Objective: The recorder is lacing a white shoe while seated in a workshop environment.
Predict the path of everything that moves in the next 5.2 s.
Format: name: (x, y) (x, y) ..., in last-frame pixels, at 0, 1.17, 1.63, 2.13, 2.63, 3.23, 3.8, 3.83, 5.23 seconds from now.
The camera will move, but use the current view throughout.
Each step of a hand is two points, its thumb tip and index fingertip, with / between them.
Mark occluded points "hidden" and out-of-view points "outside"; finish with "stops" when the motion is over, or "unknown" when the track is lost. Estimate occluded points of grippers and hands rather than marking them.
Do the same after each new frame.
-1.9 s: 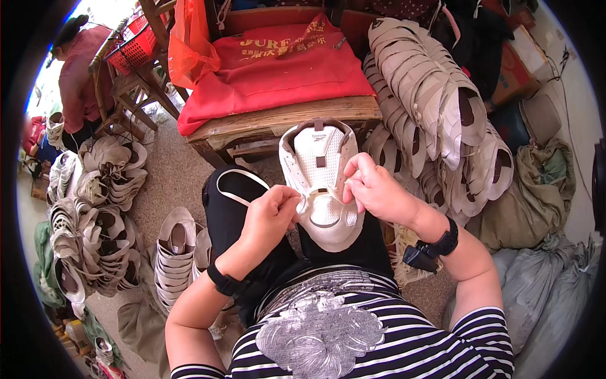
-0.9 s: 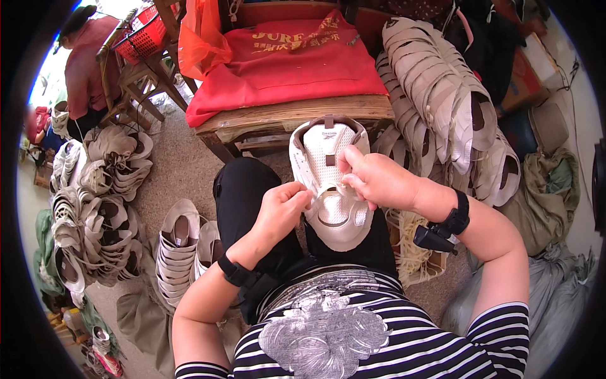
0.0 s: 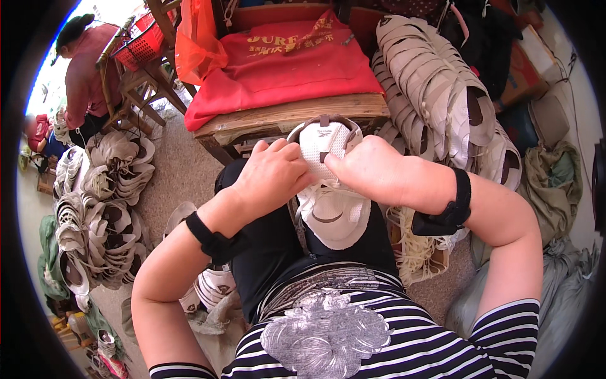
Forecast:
white shoelace: (323, 187) (351, 182) (350, 175) (329, 167) (330, 170) (330, 170) (331, 173) (331, 173) (322, 181)
left hand: (303, 187)/(302, 177) (347, 173)/(351, 168) (330, 73)/(339, 82) (177, 129)/(182, 127) (131, 139)/(129, 136) (135, 154)/(135, 152) (312, 187)/(319, 178) (312, 187)/(318, 179) (281, 171)/(286, 162)
right hand: (348, 174)/(345, 164) (367, 179)/(371, 175) (354, 154)/(353, 150) (412, 110)/(405, 114) (509, 116)/(501, 112) (517, 117)/(512, 110) (356, 165)/(351, 158) (355, 165)/(351, 159) (342, 188)/(346, 181)

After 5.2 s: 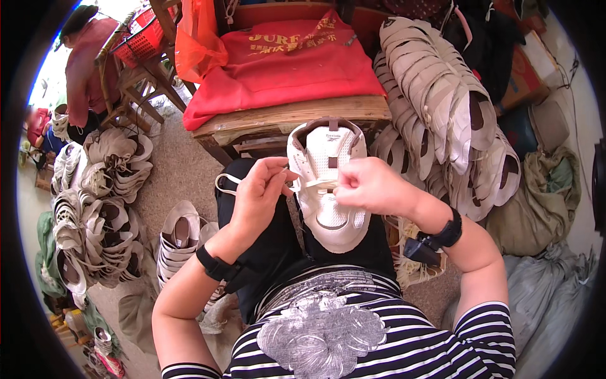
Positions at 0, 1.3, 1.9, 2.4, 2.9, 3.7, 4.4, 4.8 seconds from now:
white shoelace: (323, 183) (335, 179) (332, 181) (333, 181) (340, 181) (333, 178) stops
left hand: (281, 172)/(287, 163) (301, 175)/(309, 161) (312, 167)/(307, 165) (323, 124)/(326, 135) (337, 164)/(331, 155) (326, 145)/(325, 140) (318, 167)/(320, 160) (319, 166)/(318, 160)
right hand: (343, 190)/(347, 184) (366, 173)/(368, 174) (360, 173)/(358, 166) (366, 172)/(358, 154) (368, 174)/(360, 162) (335, 156)/(332, 155) (339, 166)/(336, 159) (346, 162)/(345, 155)

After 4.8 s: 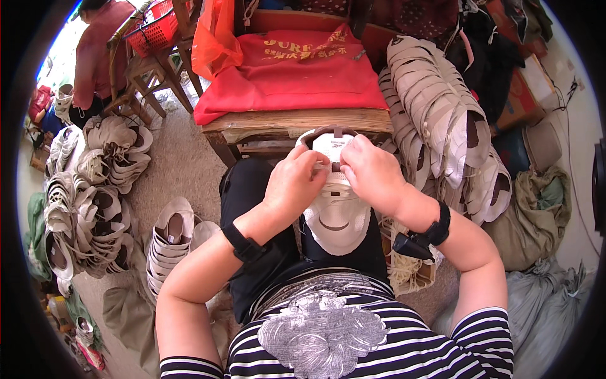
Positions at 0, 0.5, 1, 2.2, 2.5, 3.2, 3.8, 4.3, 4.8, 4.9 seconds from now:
white shoelace: (334, 183) (335, 183) (334, 185) (314, 181) (328, 186) (333, 185) (335, 185) (337, 183) (334, 176) (333, 177)
left hand: (323, 171)/(322, 165) (324, 170)/(322, 164) (325, 168)/(323, 162) (293, 158)/(294, 155) (309, 178)/(306, 174) (324, 174)/(323, 170) (323, 172)/(321, 170) (326, 184)/(318, 174) (203, 148)/(201, 143) (240, 161)/(240, 152)
right hand: (349, 169)/(348, 163) (346, 166)/(347, 153) (342, 163)/(341, 151) (328, 163)/(328, 156) (311, 225)/(307, 215) (345, 188)/(347, 179) (345, 176)/(347, 166) (342, 172)/(349, 168) (468, 160)/(471, 162) (447, 159)/(450, 158)

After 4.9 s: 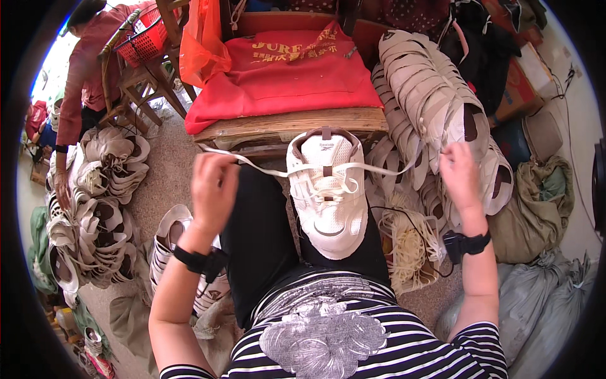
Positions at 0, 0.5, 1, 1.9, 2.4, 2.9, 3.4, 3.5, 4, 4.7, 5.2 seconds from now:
left hand: (233, 168)/(232, 160) (303, 196)/(294, 191) (306, 172)/(305, 162) (237, 160)/(239, 157) (320, 203)/(323, 205) (301, 192)/(295, 196) (269, 170)/(256, 185) (249, 161)/(246, 183) (261, 155)/(256, 158) (205, 145)/(211, 152) (138, 164)/(150, 153)
right hand: (445, 155)/(448, 154) (343, 169)/(346, 161) (345, 174)/(345, 160) (354, 180)/(355, 172) (338, 178)/(336, 176) (339, 180)/(342, 174) (336, 174)/(342, 167) (335, 174)/(341, 169) (334, 175)/(340, 175) (385, 172)/(386, 175) (475, 174)/(472, 167)

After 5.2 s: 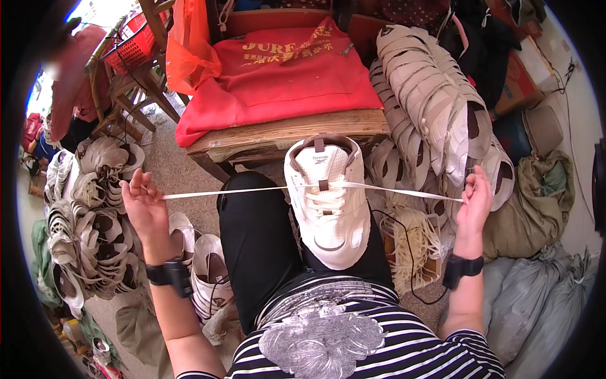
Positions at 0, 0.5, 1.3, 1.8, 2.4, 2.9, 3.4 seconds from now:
white sneaker upper: (328, 202) (327, 200) (327, 200) (328, 201) (333, 203) (339, 210) (339, 210)
white shoelace: (325, 190) (324, 191) (324, 193) (324, 193) (329, 192) (340, 188) (326, 181)
left hand: (132, 179)/(143, 168) (282, 173)/(285, 174) (294, 187)/(289, 192) (292, 182)/(297, 167) (317, 152)/(318, 160) (330, 160)/(338, 154) (253, 151)/(262, 167)
right hand: (478, 174)/(475, 167) (359, 179)/(357, 181) (355, 184)/(357, 181) (357, 181)/(351, 167) (338, 163)/(337, 170) (332, 136)/(330, 139) (381, 148)/(377, 141)

